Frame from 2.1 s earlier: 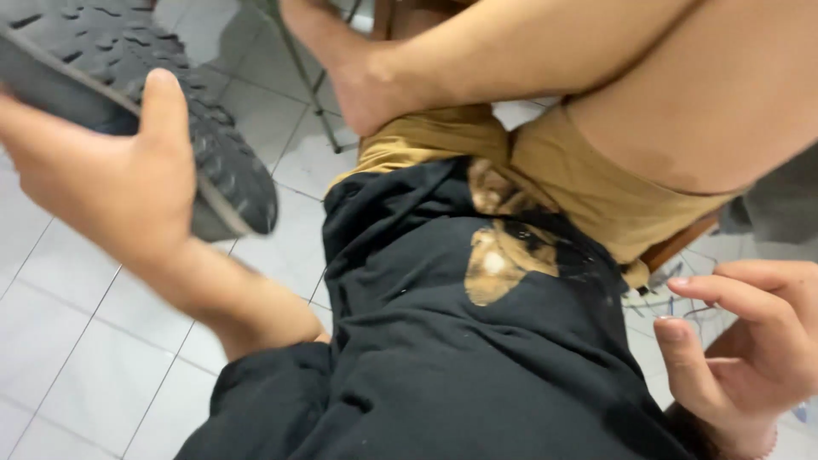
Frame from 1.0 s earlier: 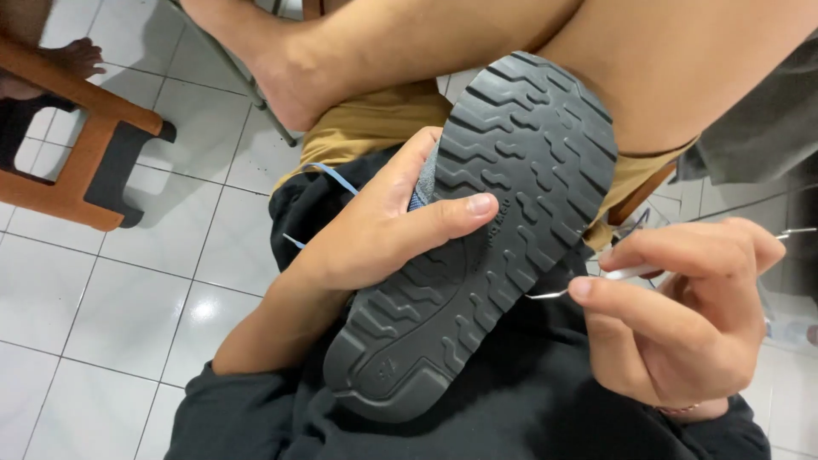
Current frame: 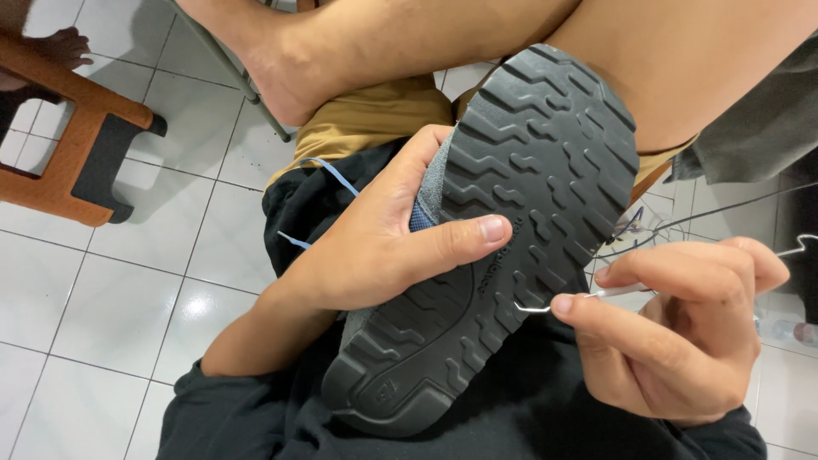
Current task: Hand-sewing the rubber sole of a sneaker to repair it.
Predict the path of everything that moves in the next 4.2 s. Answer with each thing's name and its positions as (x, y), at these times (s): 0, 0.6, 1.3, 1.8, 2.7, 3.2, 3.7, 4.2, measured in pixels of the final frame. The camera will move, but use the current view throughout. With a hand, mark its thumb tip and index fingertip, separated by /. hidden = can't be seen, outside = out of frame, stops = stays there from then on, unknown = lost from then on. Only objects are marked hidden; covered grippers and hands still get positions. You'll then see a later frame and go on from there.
blue-grey sneaker with black sole: (483, 240) (484, 241) (485, 241) (485, 241) (481, 244) (471, 241) (468, 241) (464, 241)
double-ended metal hook pick: (667, 281) (665, 280) (663, 280) (665, 284) (663, 301) (661, 313) (662, 304) (648, 283)
left hand: (497, 225)/(491, 157) (495, 226)/(493, 159) (496, 225)/(489, 158) (496, 225)/(491, 158) (491, 225)/(487, 158) (481, 220)/(476, 159) (478, 219)/(470, 159) (473, 218)/(467, 160)
right hand: (610, 273)/(562, 302) (608, 272)/(560, 302) (601, 274)/(557, 302) (603, 274)/(556, 301) (624, 277)/(545, 303) (593, 285)/(540, 309) (613, 279)/(551, 311) (579, 279)/(548, 299)

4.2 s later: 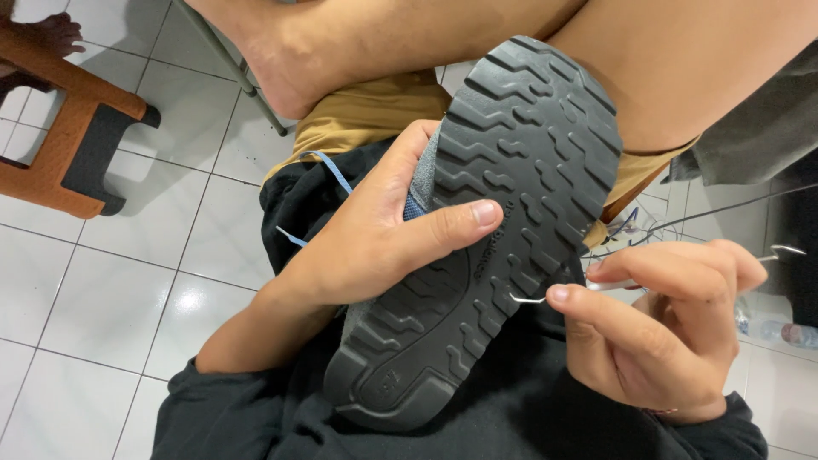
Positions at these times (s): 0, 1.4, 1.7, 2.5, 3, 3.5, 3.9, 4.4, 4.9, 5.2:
blue-grey sneaker with black sole: (476, 234) (256, 215) (376, 227) (741, 307) (642, 264) (629, 259) (625, 258) (623, 254) (627, 256) (631, 258)
double-ended metal hook pick: (656, 277) (527, 217) (605, 260) outside outside outside outside (799, 323) (815, 334) (789, 331)
left hand: (488, 210)/(479, 153) (205, 185)/(235, 97) (362, 205)/(373, 127) outside/(770, 163) (706, 221)/(708, 185) (675, 230)/(672, 185) (673, 223)/(672, 181) (672, 221)/(667, 185) (682, 207)/(651, 196) (673, 169)/(632, 196)
right hand: (587, 274)/(556, 293) (437, 270)/(422, 220) (523, 282)/(518, 287) (749, 380)/(757, 367) (741, 357)/(757, 324) (742, 318)/(750, 310) (716, 310)/(728, 310) (699, 345)/(702, 312) (701, 387)/(690, 346) (704, 365)/(702, 340)

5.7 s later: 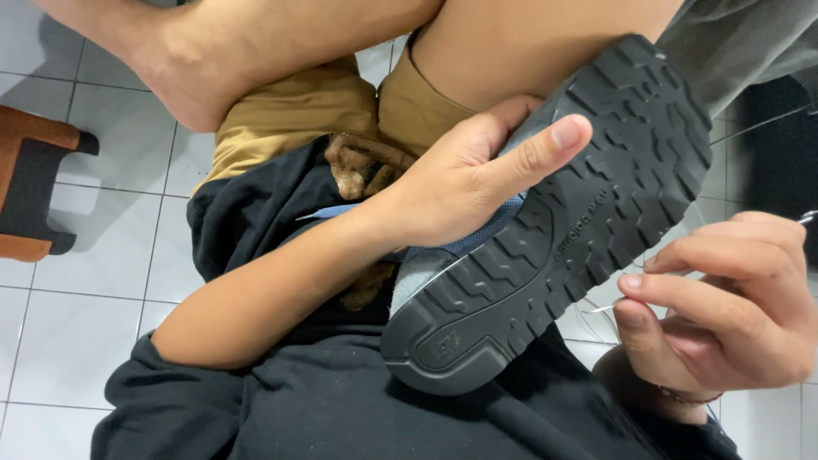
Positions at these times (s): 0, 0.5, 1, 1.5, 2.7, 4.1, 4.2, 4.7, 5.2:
blue-grey sneaker with black sole: (552, 220) (553, 217) (547, 216) (546, 214) (559, 216) (532, 219) stops
double-ended metal hook pick: (700, 266) (673, 319) (646, 318) (633, 309) (675, 278) (765, 229) (762, 233) (735, 242) (720, 242)
left hand: (575, 125)/(544, 165) (578, 126)/(542, 165) (576, 125)/(546, 165) (571, 123)/(563, 160) (582, 118)/(583, 143) (517, 119)/(521, 151) (516, 120)/(499, 160) (520, 122)/(517, 154) (526, 122)/(504, 156)
right hand: (626, 300)/(637, 279) (567, 404)/(544, 337) (515, 393)/(521, 334) (499, 396)/(499, 327) (568, 370)/(561, 283) (669, 262)/(657, 236) (650, 269)/(659, 241) (624, 294)/(643, 267) (613, 292)/(627, 272)

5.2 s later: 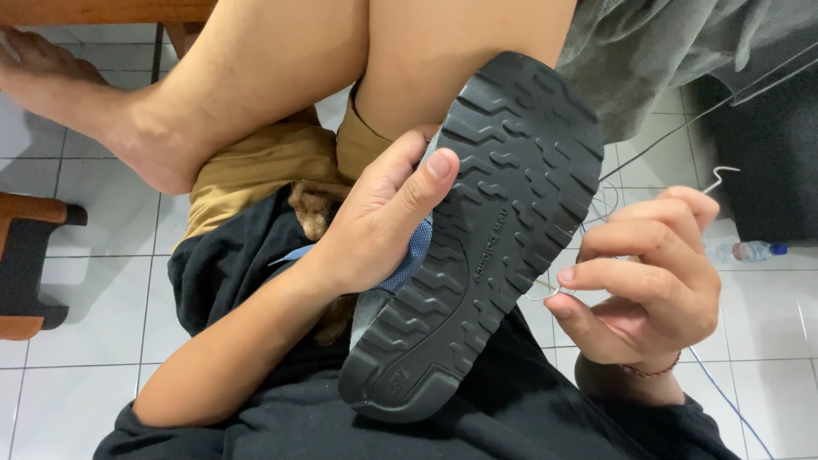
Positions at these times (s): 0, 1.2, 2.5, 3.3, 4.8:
blue-grey sneaker with black sole: (474, 238) (473, 237) (475, 236) (473, 237) (415, 296)
double-ended metal hook pick: (636, 239) (637, 249) (650, 251) (642, 251) (654, 243)
left hand: (444, 157)/(439, 186) (446, 155)/(436, 189) (452, 158)/(428, 191) (420, 148)/(419, 196) (405, 282)/(457, 230)
right hand: (554, 297)/(568, 277) (533, 284)/(556, 280) (533, 280)/(555, 277) (527, 280)/(550, 275) (590, 272)/(607, 265)

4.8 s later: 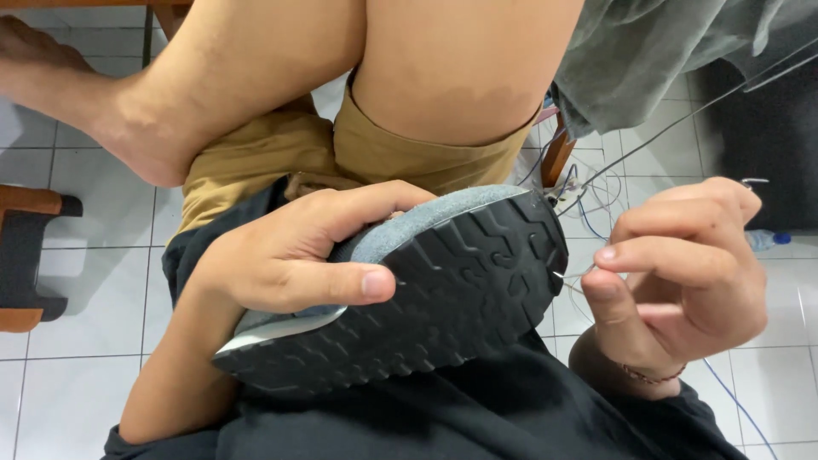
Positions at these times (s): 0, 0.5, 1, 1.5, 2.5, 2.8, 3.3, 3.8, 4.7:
blue-grey sneaker with black sole: (403, 291) (399, 288) (392, 287) (391, 289) (391, 290) (392, 291) (411, 315) (384, 314) (339, 302)
double-ended metal hook pick: (662, 234) (642, 235) (615, 258) (620, 261) (614, 261) (610, 260) (616, 297) (579, 327) (582, 248)
left hand: (389, 278)/(450, 221) (383, 269)/(443, 216) (381, 258)/(437, 211) (379, 260)/(437, 211) (357, 254)/(441, 208) (362, 262)/(446, 208) (383, 398)/(444, 240) (483, 369)/(434, 260) (447, 335)/(416, 265)
right hand: (592, 265)/(611, 257) (562, 295)/(584, 268) (511, 351)/(520, 288) (515, 338)/(542, 305) (512, 335)/(539, 301) (514, 329)/(543, 296) (507, 350)/(568, 317) (469, 385)/(515, 362) (527, 295)/(522, 297)

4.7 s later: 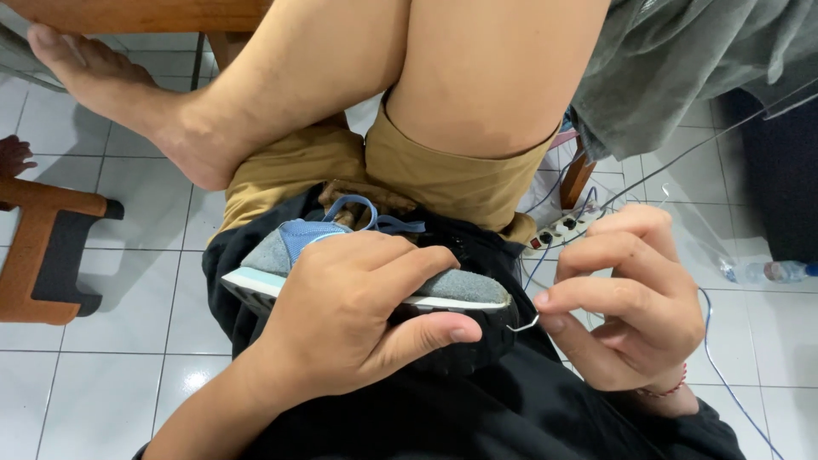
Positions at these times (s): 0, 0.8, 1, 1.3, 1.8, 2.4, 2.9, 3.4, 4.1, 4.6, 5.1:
blue-grey sneaker with black sole: (377, 296) (376, 296) (373, 295) (372, 297) (372, 296) (374, 294) (376, 294) (374, 285) (375, 287) (388, 271) (385, 266)
double-ended metal hook pick: (601, 258) (596, 260) (600, 257) (596, 258) (607, 255) (616, 252) (592, 288) (634, 281) (589, 296) (542, 253) (540, 249)
left hand: (474, 330)/(446, 268) (473, 339)/(447, 269) (469, 335)/(444, 265) (470, 336)/(447, 269) (468, 334)/(447, 266) (462, 331)/(443, 268) (462, 328)/(443, 266) (488, 311)/(446, 265) (479, 290)/(453, 249) (311, 195)/(321, 194) (297, 180)/(324, 199)
right hand: (548, 300)/(543, 302) (537, 297)/(536, 300) (544, 295)/(537, 295) (538, 294)/(533, 301) (544, 289)/(543, 291) (565, 290)/(565, 282) (527, 327)/(537, 297) (517, 296)/(518, 297) (529, 311)/(547, 266) (489, 276)/(505, 238) (493, 270)/(512, 236)

